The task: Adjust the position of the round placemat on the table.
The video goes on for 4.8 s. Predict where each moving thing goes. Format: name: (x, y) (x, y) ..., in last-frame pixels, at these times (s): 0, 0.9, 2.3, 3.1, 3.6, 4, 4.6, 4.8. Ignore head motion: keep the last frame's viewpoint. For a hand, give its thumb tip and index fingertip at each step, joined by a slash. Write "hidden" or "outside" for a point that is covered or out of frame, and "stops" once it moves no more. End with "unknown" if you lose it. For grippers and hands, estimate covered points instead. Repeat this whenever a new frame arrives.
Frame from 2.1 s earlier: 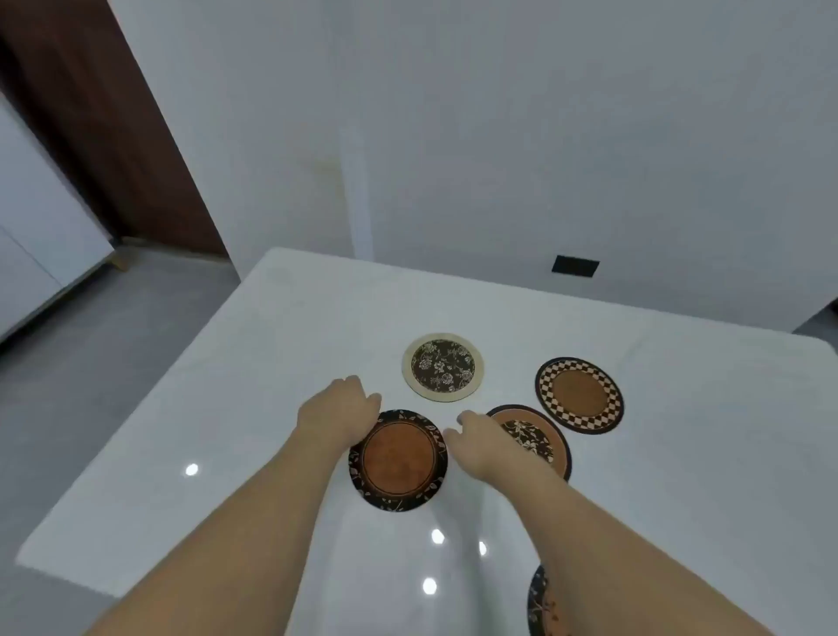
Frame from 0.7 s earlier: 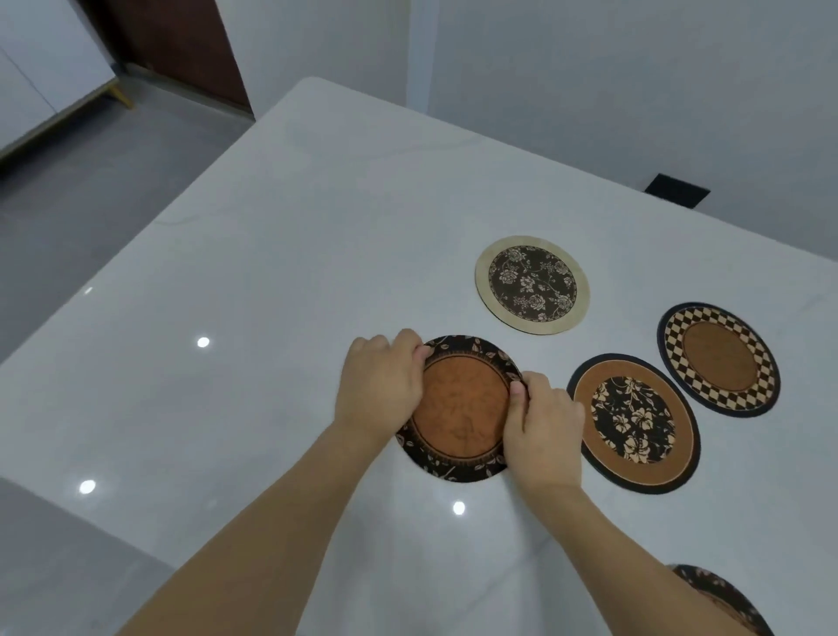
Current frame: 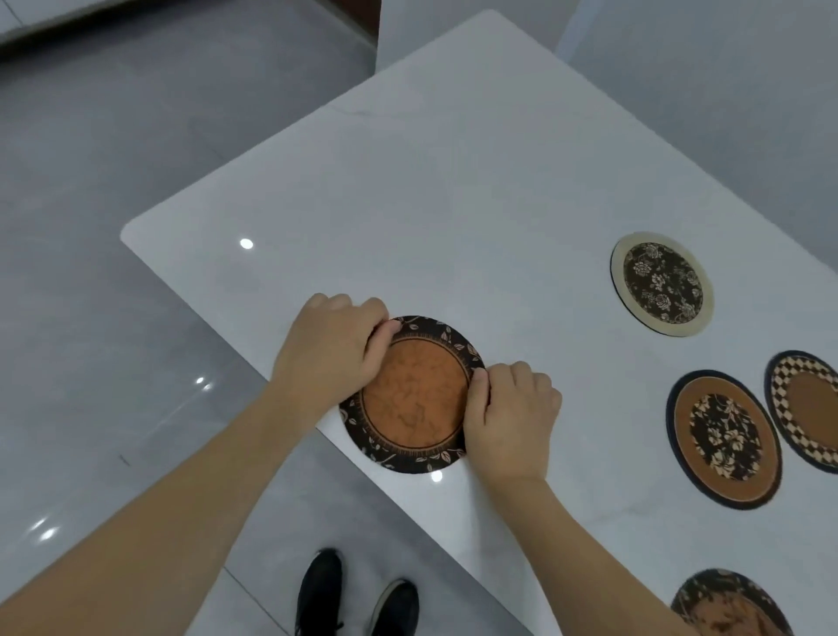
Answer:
brown placemat with bird and branch pattern: (731, 611) (731, 611) (731, 611) outside outside outside outside outside
left hand: (392, 317)/(377, 329) (381, 323)/(360, 344) (657, 382)/(624, 357) (699, 559)/(671, 548) (707, 556)/(672, 540) (710, 584)/(669, 583) (707, 590)/(670, 589) (705, 591)/(672, 592)
right hand: (488, 374)/(484, 396) (479, 379)/(480, 399) (791, 494)/(784, 484) (787, 610)/(773, 627) (782, 608)/(783, 627) (779, 605)/outside (780, 612)/outside (780, 612)/outside

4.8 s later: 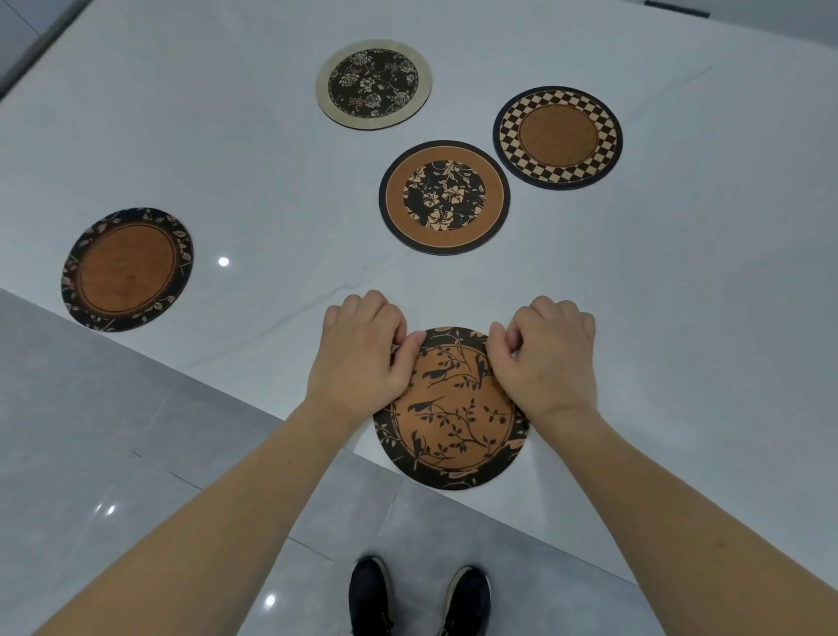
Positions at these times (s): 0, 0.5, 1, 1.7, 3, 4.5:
brown placemat with bird and branch pattern: (452, 408) (452, 410) (454, 411) (460, 387) hidden hidden
orange-ringed placemat with black floral center: (444, 197) (444, 197) (444, 197) (444, 198) (128, 36) (91, 25)
left hand: (415, 329)/(396, 344) (417, 332)/(397, 346) (415, 328)/(398, 345) (415, 191)/(397, 158) (87, 45)/(99, 42) (60, 36)/(64, 21)
right hand: (502, 325)/(518, 355) (503, 325)/(519, 355) (499, 320)/(508, 339) (471, 221)/(506, 191) (166, 69)/(177, 38) (122, 42)/(138, 13)

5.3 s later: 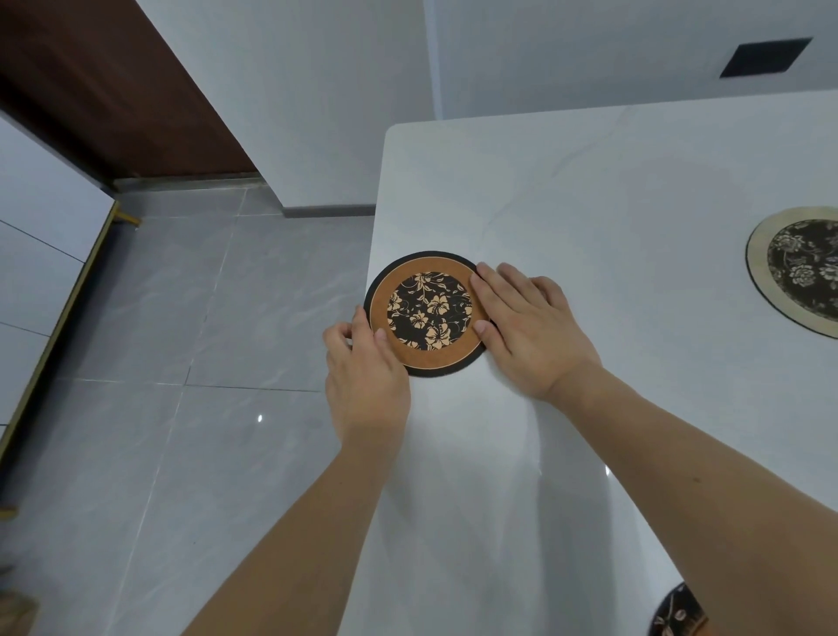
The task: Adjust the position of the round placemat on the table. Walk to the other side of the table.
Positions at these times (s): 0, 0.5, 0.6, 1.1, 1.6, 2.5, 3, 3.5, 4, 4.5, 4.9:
orange-ringed placemat with black floral center: (429, 312) (430, 312) (431, 312) (429, 315) (430, 320) (453, 310) stops
left hand: (376, 329)/(358, 311) (375, 330)/(361, 312) (376, 329)/(361, 311) (373, 330)/(364, 318) (370, 340)/(362, 323) outside unknown
right hand: (481, 317)/(479, 275) (481, 316)/(478, 275) (481, 316)/(478, 275) (480, 318)/(474, 274) (478, 329)/(471, 284) (405, 357)/(414, 192) unknown

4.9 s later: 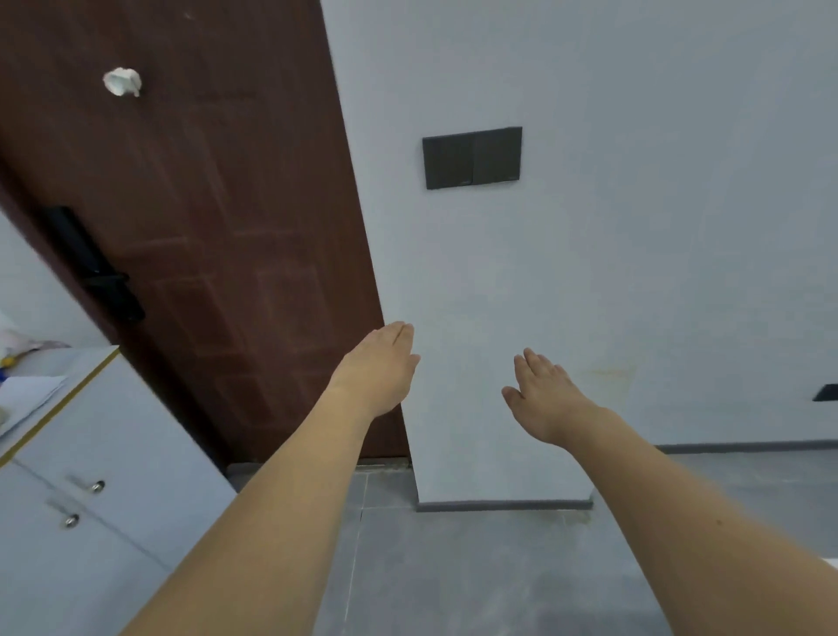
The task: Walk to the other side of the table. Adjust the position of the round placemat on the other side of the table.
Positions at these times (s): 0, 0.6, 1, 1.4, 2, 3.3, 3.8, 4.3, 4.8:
left hand: (416, 350)/(407, 318) (577, 289)/(584, 270) (678, 289)/(691, 275) (814, 315)/(832, 304) outside outside outside outside outside
right hand: (508, 384)/(521, 353) (633, 342)/(658, 329) (716, 349)/(749, 346) outside outside outside outside outside outside

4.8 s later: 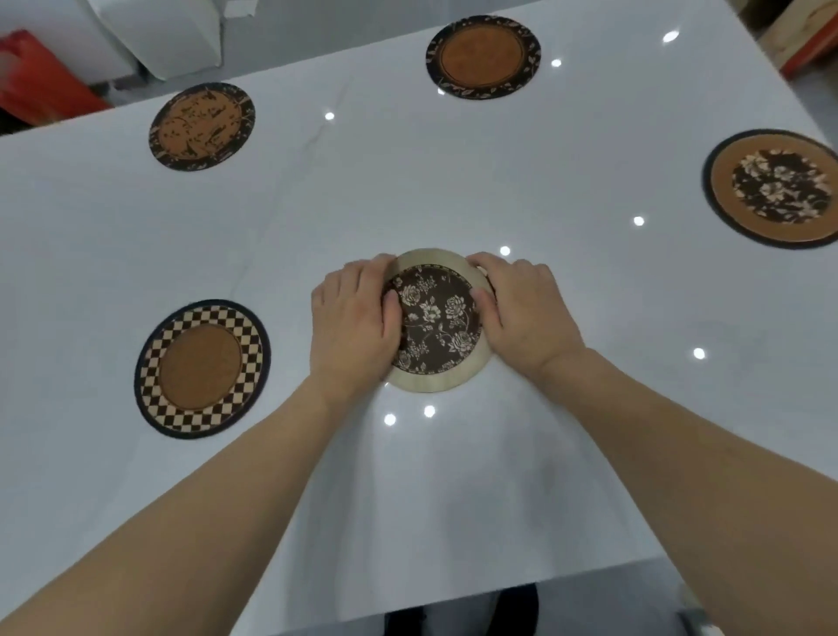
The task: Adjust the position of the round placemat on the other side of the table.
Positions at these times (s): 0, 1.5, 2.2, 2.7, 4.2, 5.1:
cream-rimmed placemat with dark floral center: (432, 320) (613, 440) (619, 463) (621, 465) (616, 466) (573, 450)
left hand: (387, 291)/(387, 261) (544, 388)/(547, 375) (559, 394)/(557, 390) (555, 394)/(554, 395) (552, 399)/(551, 365) (178, 337)/(168, 302)
right hand: (477, 285)/(468, 265) (670, 372)/(646, 365) (653, 377)/(659, 391) (657, 374)/(658, 380) (661, 389)/(663, 370) (258, 339)/(274, 298)

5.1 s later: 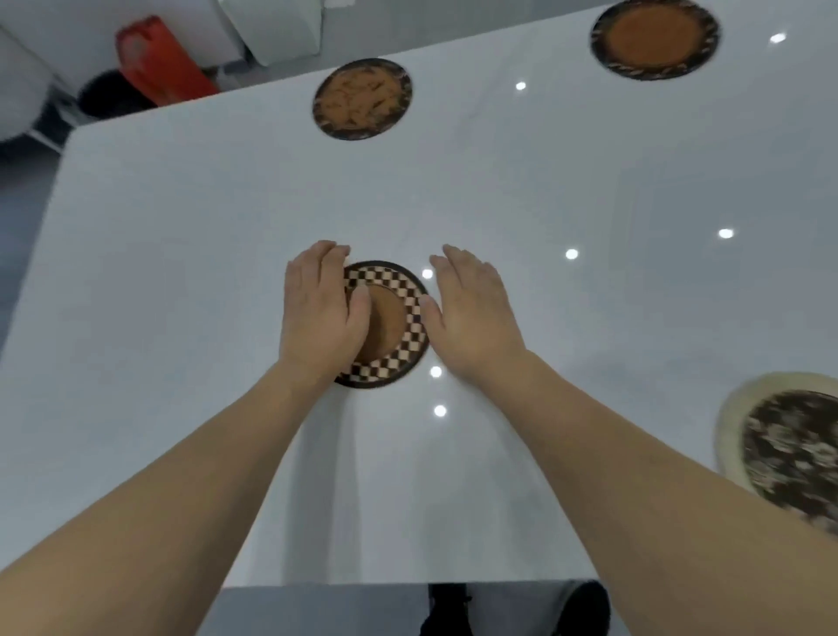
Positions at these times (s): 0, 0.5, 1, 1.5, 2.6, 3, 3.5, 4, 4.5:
brown placemat with checkered rim: (376, 324) (369, 322) (367, 323) (377, 361) (379, 481) (379, 491) stops
left hand: (357, 288)/(344, 256) (346, 303)/(335, 266) (341, 300)/(337, 266) (317, 318)/(338, 313) (342, 410)/(343, 404) (338, 411)/(339, 411) (339, 410)/(340, 412) (339, 409)/(339, 408) (342, 394)/(351, 353)
right hand: (429, 297)/(439, 261) (409, 295)/(414, 265) (407, 294)/(413, 262) (404, 326)/(407, 288) (421, 413)/(430, 424) (423, 414)/(431, 431) (423, 417)/(433, 434) (421, 419)/(431, 432) (413, 405)/(429, 354)

